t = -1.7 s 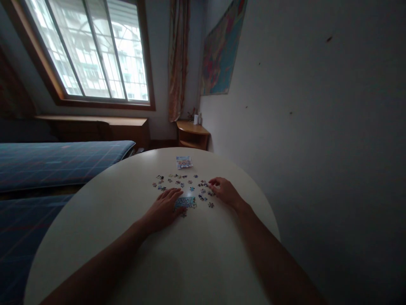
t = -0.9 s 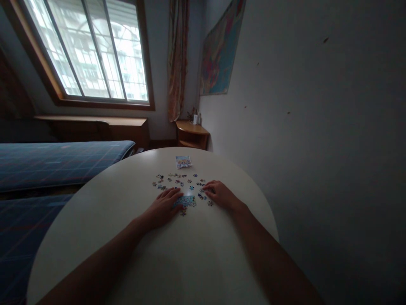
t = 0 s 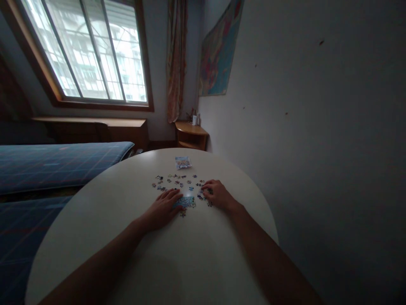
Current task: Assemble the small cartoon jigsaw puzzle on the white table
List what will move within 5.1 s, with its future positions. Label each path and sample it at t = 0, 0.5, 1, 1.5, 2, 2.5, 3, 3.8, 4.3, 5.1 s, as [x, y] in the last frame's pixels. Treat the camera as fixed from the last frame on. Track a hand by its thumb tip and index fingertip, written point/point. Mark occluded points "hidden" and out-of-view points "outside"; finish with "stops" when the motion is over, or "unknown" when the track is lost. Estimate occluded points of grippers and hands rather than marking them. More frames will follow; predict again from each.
right hand: [204, 193]/[201, 189] [203, 196]/[205, 195] [199, 197]/[198, 193] [198, 199]/[198, 195] [198, 200]/[199, 195] [198, 194]/[197, 194] [188, 199]/[188, 197] [193, 197]/[190, 187] [200, 196]/[198, 194] [206, 195]/[203, 193]

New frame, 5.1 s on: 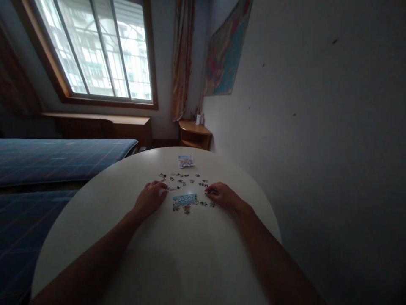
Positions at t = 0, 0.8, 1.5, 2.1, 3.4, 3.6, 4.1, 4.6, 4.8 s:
dark jigsaw piece: hidden hidden hidden hidden [200, 198] [200, 198] [200, 198] [197, 200] [191, 199]
left hand: [165, 192]/[166, 189] [163, 190]/[164, 187] [163, 190]/[164, 189] [164, 190]/[165, 189] [169, 190]/[171, 188] [184, 204]/[187, 198] [187, 207]/[191, 200] stops
right hand: [209, 196]/[205, 193] [224, 187]/[221, 185] [223, 188]/[222, 186] [219, 188]/[219, 187] [204, 197]/[203, 196] [204, 197]/[202, 196] [203, 199]/[202, 198] [200, 202]/[197, 201] [194, 200]/[193, 199]

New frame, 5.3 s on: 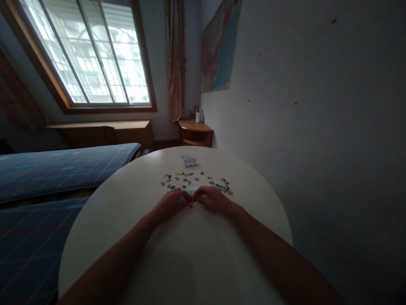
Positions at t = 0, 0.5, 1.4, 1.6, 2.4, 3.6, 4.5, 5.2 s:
dark jigsaw piece: [193, 199] [191, 202] [192, 206] [192, 206] [190, 208] [194, 205] stops
left hand: [189, 201]/[191, 200] [189, 204]/[190, 204] [189, 210]/[190, 209] [189, 210]/[189, 211] [187, 209]/[190, 206] [185, 199]/[193, 194] [181, 191]/[178, 182] [156, 180]/[158, 178]
right hand: [195, 199]/[193, 198] [196, 204]/[193, 201] [197, 207]/[193, 205] [197, 208]/[193, 206] [196, 209]/[191, 209] [220, 183]/[218, 183] [209, 186]/[209, 178] [225, 175]/[223, 174]

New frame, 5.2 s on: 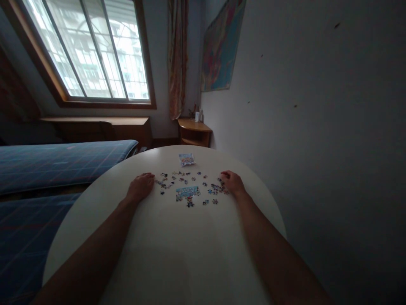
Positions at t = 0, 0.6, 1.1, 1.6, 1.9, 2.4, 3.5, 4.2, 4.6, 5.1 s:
right hand: [222, 176]/[221, 174] [221, 177]/[219, 177] [220, 174]/[220, 176] [216, 173]/[217, 177] [215, 174]/[217, 178] [207, 173]/[207, 174] [202, 176]/[199, 174] [206, 178]/[203, 174] [210, 178]/[208, 174] [215, 186]/[212, 177]

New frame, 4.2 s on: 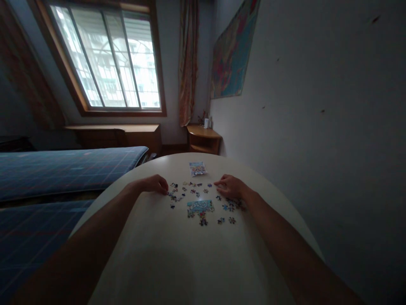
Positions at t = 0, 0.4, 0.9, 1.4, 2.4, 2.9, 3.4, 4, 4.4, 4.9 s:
blue patterned jigsaw piece: [221, 221] [221, 221] [221, 221] [221, 221] [221, 221] [221, 221] [221, 221] [221, 221] [221, 222] [216, 230]
left hand: [166, 194]/[165, 192] [167, 191]/[165, 189] [173, 191]/[172, 184] [176, 196]/[176, 184] [175, 189]/[176, 184] [175, 191]/[177, 185] [176, 191]/[177, 185] [176, 192]/[177, 185] [176, 192]/[176, 185] [193, 210]/[197, 200]
right hand: [218, 190]/[214, 185] [222, 190]/[220, 185] [228, 200]/[225, 189] [227, 217]/[219, 195] [232, 202]/[228, 197] [225, 219]/[221, 213] [222, 225]/[219, 222] [232, 216]/[227, 206] [224, 224]/[221, 220] [218, 236]/[213, 225]

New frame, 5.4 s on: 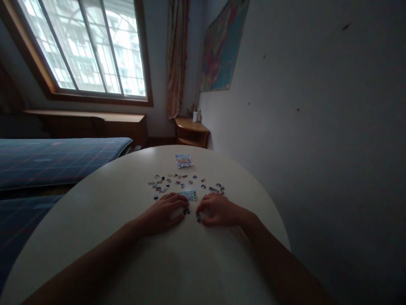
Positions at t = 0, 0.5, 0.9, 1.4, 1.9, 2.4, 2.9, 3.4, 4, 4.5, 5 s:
blue patterned jigsaw piece: [199, 219] [191, 220] [189, 220] [191, 216] [194, 216] stops
light blue jigsaw piece: hidden hidden hidden hidden hidden [208, 197] [208, 197] [208, 196] [201, 208] stops
left hand: [183, 216]/[191, 209] [182, 216]/[190, 211] [181, 216]/[189, 212] [181, 216]/[190, 211] [182, 216]/[189, 211] [158, 199]/[158, 199] [153, 198]/[155, 199] [155, 198]/[157, 198] [178, 216]/[188, 209] [178, 215]/[188, 213] [178, 215]/[190, 204]
right hand: [202, 223]/[196, 216] [195, 221]/[196, 219] [196, 216]/[190, 216] [194, 222]/[197, 219] [198, 220]/[195, 217] [224, 194]/[221, 193] [226, 194]/[225, 192] [216, 204]/[212, 201] [203, 211]/[204, 209] stops

